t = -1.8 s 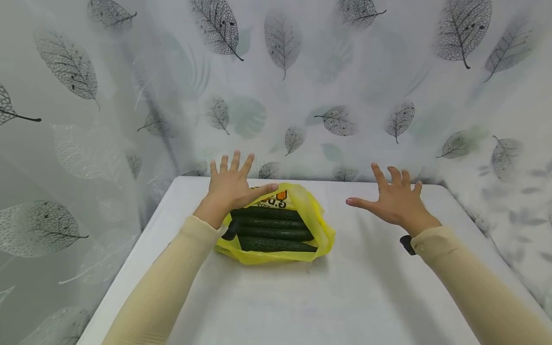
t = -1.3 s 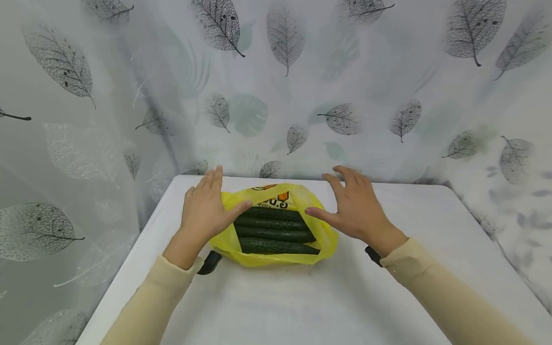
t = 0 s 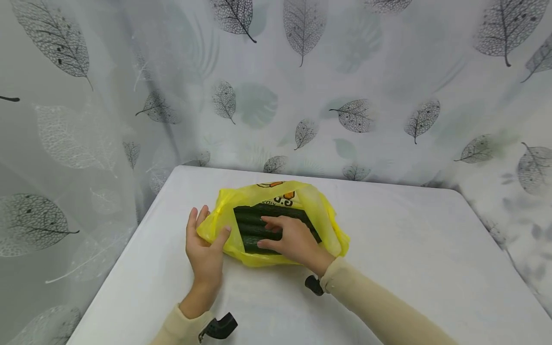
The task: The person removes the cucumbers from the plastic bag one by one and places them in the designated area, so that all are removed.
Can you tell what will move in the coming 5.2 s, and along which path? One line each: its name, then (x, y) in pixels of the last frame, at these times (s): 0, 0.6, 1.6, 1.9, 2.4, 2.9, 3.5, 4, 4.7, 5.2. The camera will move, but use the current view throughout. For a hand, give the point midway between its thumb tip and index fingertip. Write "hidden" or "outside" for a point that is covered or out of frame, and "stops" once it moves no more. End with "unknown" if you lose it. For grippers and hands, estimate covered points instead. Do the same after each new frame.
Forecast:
yellow plastic bag: (273, 224) (276, 224) (275, 228) (278, 229) (280, 231) (280, 227) (279, 230) (276, 240) stops
dark green cucumber: (279, 246) (281, 246) (282, 253) (282, 253) (285, 244) (285, 240) (278, 232) (283, 208) (373, 153) (371, 175)
left hand: (214, 217) (230, 226) (227, 235) (228, 232) (226, 228) (225, 226) (222, 225) (228, 226) (231, 227) (233, 231)
right hand: (262, 231) (264, 241) (265, 251) (267, 249) (279, 242) (283, 238) (281, 235) (289, 213) (362, 163) (377, 181)

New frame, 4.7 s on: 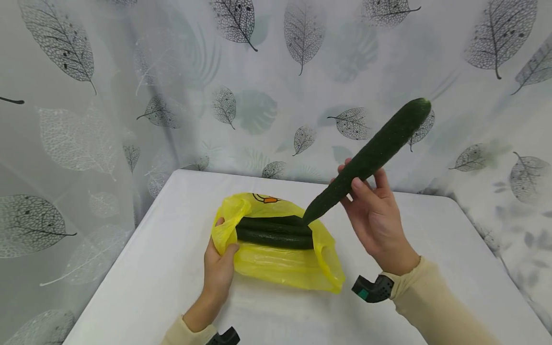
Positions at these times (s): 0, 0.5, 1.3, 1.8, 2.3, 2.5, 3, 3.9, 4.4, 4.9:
dark green cucumber: (371, 159) (370, 181) (382, 226) (401, 235) (404, 240) (402, 237) stops
left hand: (230, 231) (232, 235) (235, 241) (235, 242) (233, 243) (233, 242) (229, 235) stops
right hand: (360, 169) (374, 187) (384, 227) (396, 236) (400, 241) (398, 238) (396, 233) (382, 229) (325, 215) (279, 217)

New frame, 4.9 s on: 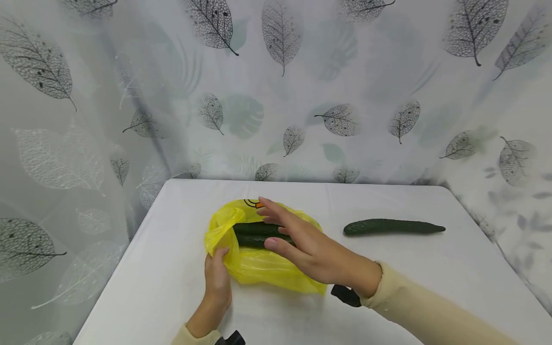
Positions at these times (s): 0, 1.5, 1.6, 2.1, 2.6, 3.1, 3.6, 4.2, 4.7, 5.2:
dark green cucumber: (261, 241) (266, 243) (266, 243) (270, 245) (272, 249) (274, 252) (278, 253) (276, 243) (298, 216) (327, 197)
right hand: (265, 220) (262, 243) (263, 244) (267, 247) (269, 249) (273, 253) (279, 254) (280, 249) (294, 229) (323, 202)

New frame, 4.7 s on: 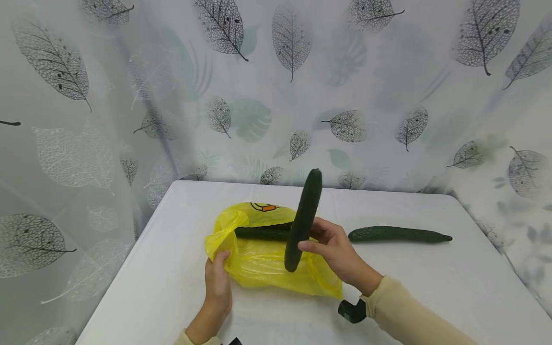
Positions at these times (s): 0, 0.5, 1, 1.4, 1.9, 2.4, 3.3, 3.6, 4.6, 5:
dark green cucumber: (304, 219) (333, 202) (366, 183) (373, 191) (376, 235) (391, 247) (401, 251) stops
right hand: (299, 232) (329, 206) (356, 194) (363, 205) (369, 238) (391, 251) (403, 253) (403, 251) (353, 233) (305, 228)

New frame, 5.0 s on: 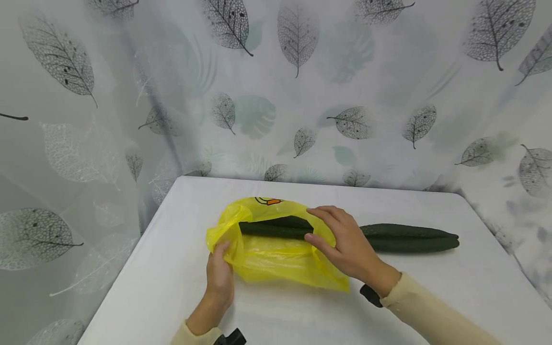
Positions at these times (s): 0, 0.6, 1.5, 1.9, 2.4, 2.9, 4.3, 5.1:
dark green cucumber: (275, 230) (275, 230) (275, 230) (275, 230) (272, 230) (274, 229) (280, 254) (281, 248)
right hand: (310, 225) (273, 225) (260, 213) (264, 228) (268, 237) (274, 244) (279, 256) (290, 249)

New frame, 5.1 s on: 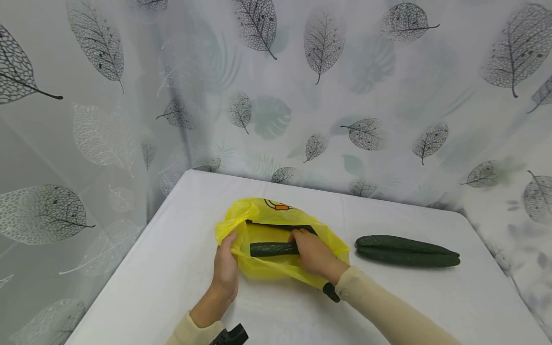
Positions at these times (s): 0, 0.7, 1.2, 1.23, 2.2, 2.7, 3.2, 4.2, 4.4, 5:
yellow plastic bag: (280, 242) (281, 240) (281, 239) (281, 239) (284, 242) (287, 243) (289, 239) (292, 231) stops
dark green cucumber: (286, 249) (290, 247) (292, 248) (292, 247) (340, 197) (401, 182) (401, 228) (406, 272) stops
left hand: (239, 229) (235, 228) (231, 228) (231, 228) (232, 227) (234, 225) (237, 221) (241, 211) stops
right hand: (297, 251) (303, 250) (307, 253) (307, 253) (329, 205) (380, 197) (399, 237) (417, 277) (416, 278) (413, 273)

